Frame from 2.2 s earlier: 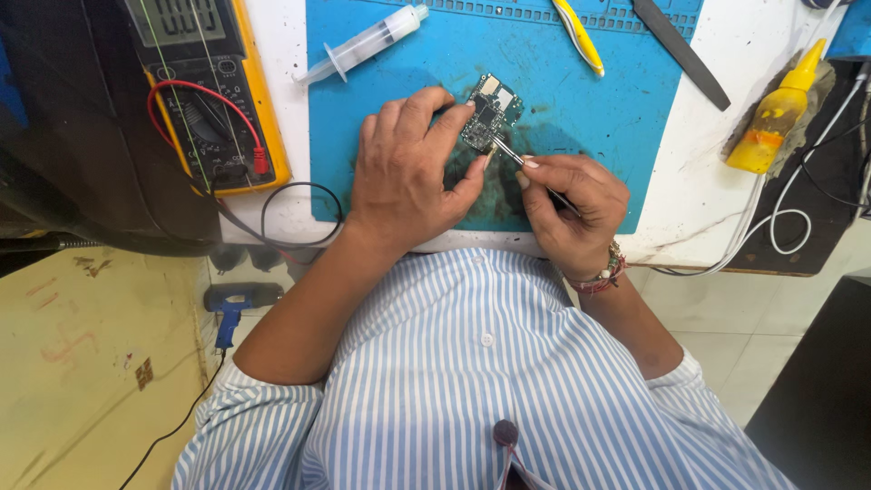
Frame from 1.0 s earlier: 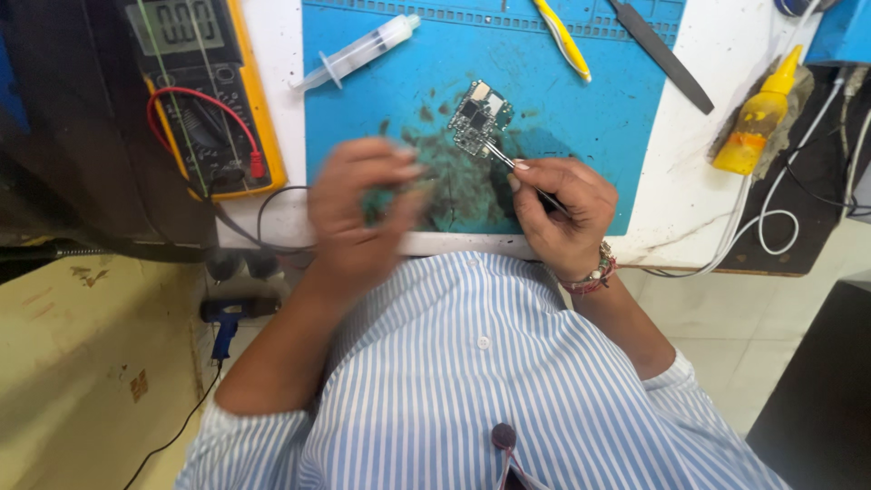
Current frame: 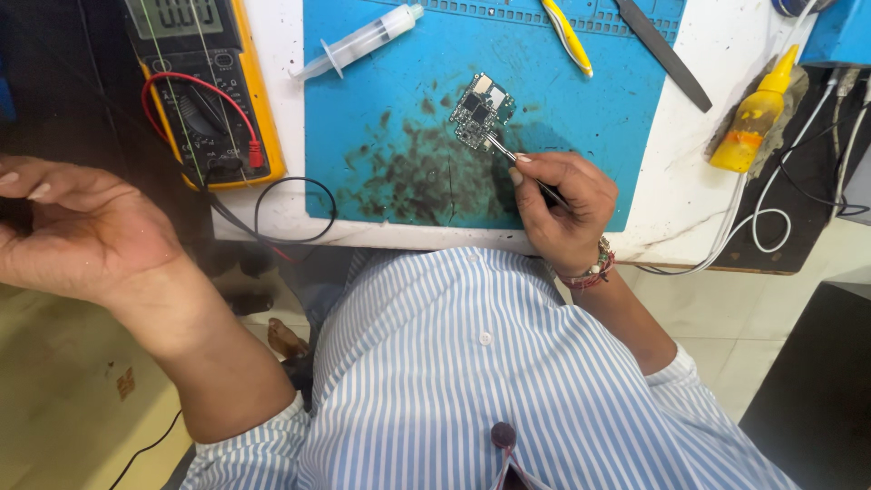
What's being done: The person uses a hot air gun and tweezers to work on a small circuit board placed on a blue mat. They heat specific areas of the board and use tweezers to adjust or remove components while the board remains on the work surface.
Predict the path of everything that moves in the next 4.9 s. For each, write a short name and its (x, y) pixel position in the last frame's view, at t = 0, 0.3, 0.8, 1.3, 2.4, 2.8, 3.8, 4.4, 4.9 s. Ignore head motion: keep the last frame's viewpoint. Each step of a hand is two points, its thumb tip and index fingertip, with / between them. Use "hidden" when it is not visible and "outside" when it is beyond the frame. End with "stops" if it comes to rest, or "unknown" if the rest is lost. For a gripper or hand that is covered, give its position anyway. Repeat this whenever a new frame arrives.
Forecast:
black and yellow hot air gun: hidden hidden hidden (342, 173) (377, 152) (275, 219) hidden hidden hidden
left hand: outside/(12, 179) outside/(11, 174) outside (301, 185)/(286, 194) (346, 125)/(328, 141) (157, 275)/(174, 270) (147, 333)/(105, 321) (460, 167)/(450, 116) (470, 168)/(459, 118)

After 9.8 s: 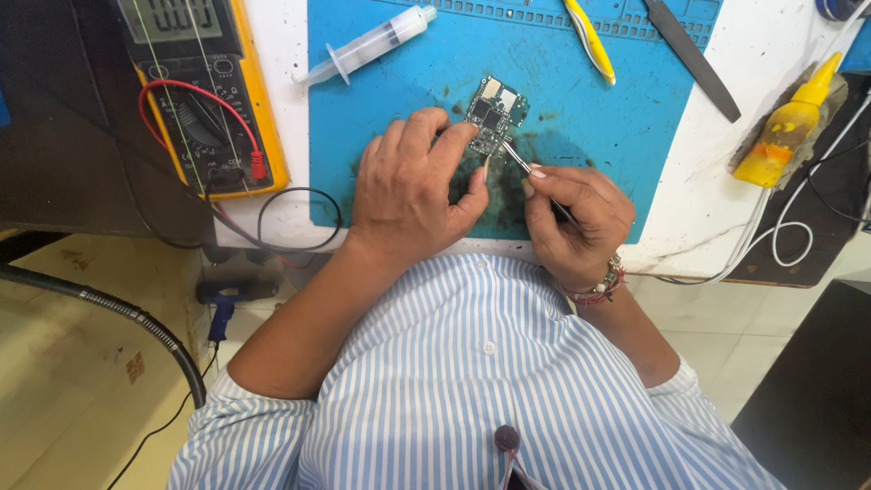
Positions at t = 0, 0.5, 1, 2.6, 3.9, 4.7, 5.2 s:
right hand: (532, 183)/(537, 178) (535, 184)/(536, 179) (537, 184)/(537, 179) (531, 181)/(535, 179) (547, 174)/(557, 158) (531, 187)/(530, 176) (531, 187)/(531, 178)

